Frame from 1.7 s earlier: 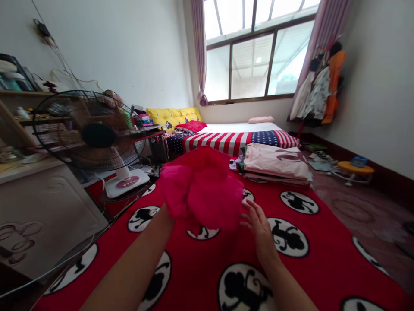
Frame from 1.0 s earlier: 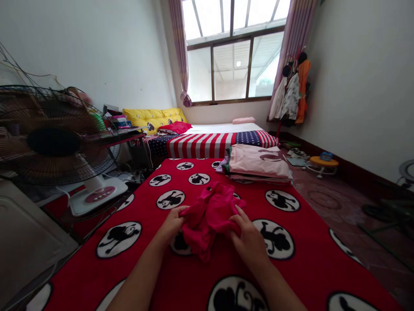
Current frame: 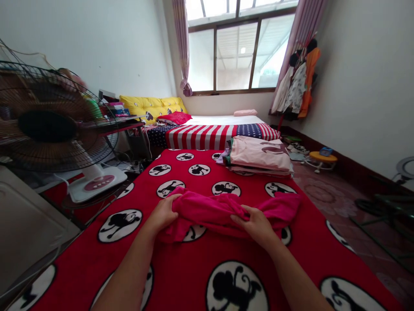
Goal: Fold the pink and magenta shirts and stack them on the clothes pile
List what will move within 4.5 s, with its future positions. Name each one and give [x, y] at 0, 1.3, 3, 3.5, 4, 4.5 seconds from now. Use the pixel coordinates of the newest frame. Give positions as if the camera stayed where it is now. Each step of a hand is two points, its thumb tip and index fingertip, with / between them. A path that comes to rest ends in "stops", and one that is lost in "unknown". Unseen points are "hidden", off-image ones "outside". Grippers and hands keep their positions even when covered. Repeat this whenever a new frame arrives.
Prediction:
magenta T-shirt: [223, 214] [236, 241] [184, 187] [216, 198] [215, 245] [221, 244]
left hand: [175, 213]/[182, 193] [184, 226]/[190, 212] [115, 174]/[122, 177] [120, 176]/[119, 179] [102, 180]/[125, 178] [223, 232]/[226, 210]
right hand: [231, 214]/[233, 207] [266, 225]/[262, 217] [226, 214]/[223, 209] [332, 201]/[323, 198] [272, 206]/[263, 203] [260, 210]/[261, 213]

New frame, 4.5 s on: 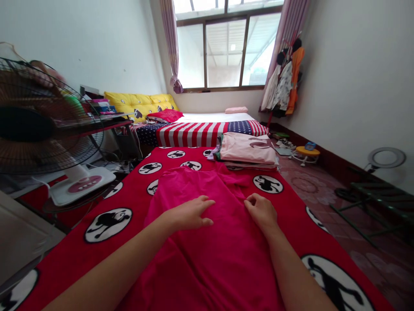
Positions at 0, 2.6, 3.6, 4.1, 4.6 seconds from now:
magenta T-shirt: [212, 235] [214, 221] [206, 240] [212, 247] [217, 245]
left hand: [212, 223]/[216, 202] [199, 174]/[195, 160] [153, 229]/[155, 228] [116, 287]/[125, 284] [192, 210]/[200, 206]
right hand: [248, 201]/[249, 204] [241, 177]/[246, 166] [289, 262]/[276, 257] unknown

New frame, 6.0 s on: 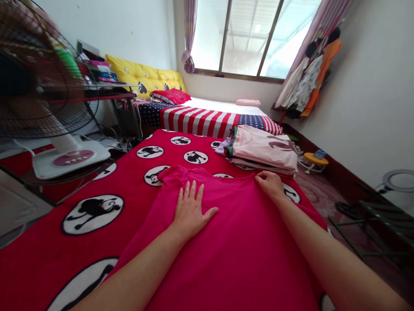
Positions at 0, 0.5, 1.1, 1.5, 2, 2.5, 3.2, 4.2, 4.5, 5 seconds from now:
magenta T-shirt: [223, 238] [222, 243] [217, 266] [217, 266] [211, 250] [220, 257] [216, 257] [214, 245] stops
left hand: [216, 207]/[202, 185] [216, 206]/[200, 186] [216, 206]/[201, 186] [199, 195]/[187, 180] [170, 180]/[155, 171] [220, 234]/[229, 220] [201, 201]/[196, 199] [171, 184]/[161, 175] [170, 184]/[160, 176] [215, 186]/[209, 177]
right hand: [256, 177]/[255, 179] [254, 178]/[257, 177] [264, 198]/[268, 186] [237, 199]/[243, 188] unknown

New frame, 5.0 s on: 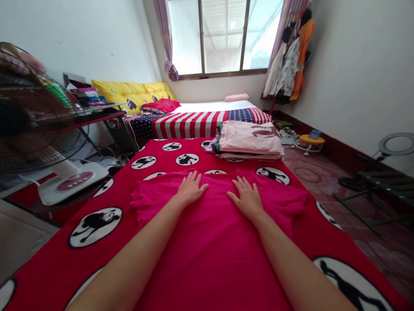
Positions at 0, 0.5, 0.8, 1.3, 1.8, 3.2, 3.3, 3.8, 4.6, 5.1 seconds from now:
left hand: [207, 183]/[201, 175] [212, 193]/[202, 175] [210, 204]/[206, 177] [210, 201]/[206, 177] [207, 187]/[205, 176] [202, 181]/[192, 172] [200, 180]/[189, 171] [200, 180]/[189, 171] [197, 179]/[188, 171] [177, 182]/[171, 179]
right hand: [229, 191]/[233, 181] [227, 192]/[232, 180] [228, 192]/[233, 180] [204, 248]/[205, 197] [212, 222]/[214, 191] [231, 177]/[239, 165] [232, 175]/[242, 164] [277, 177]/[279, 177] [284, 183]/[291, 181] [259, 191]/[262, 185]

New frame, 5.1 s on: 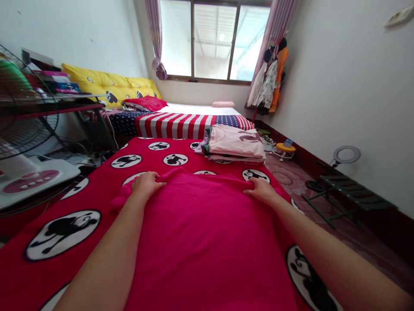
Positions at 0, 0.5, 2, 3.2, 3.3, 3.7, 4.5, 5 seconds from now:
magenta T-shirt: [204, 235] [200, 227] [190, 239] [192, 229] [192, 228] [190, 227] [188, 224] [189, 223]
left hand: [165, 182]/[158, 179] [155, 161]/[152, 160] [92, 270]/[93, 274] unknown
right hand: [245, 190]/[247, 185] [241, 165]/[241, 166] [287, 291]/[277, 304] [259, 186]/[265, 193] [259, 180]/[265, 190] [244, 170]/[242, 170] [210, 174]/[209, 173] [210, 170]/[207, 167]

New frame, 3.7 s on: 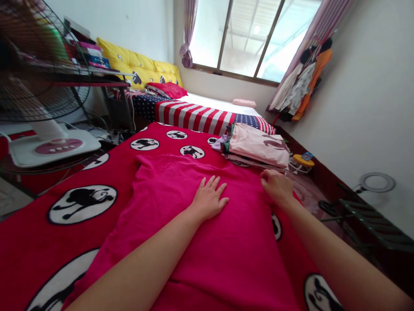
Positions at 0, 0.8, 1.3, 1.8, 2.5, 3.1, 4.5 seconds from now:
right hand: [265, 178]/[261, 177] [226, 174]/[224, 172] [227, 170]/[224, 166] [228, 160]/[228, 159] [229, 167]/[227, 165] [231, 164]/[231, 163] [238, 185]/[246, 175]

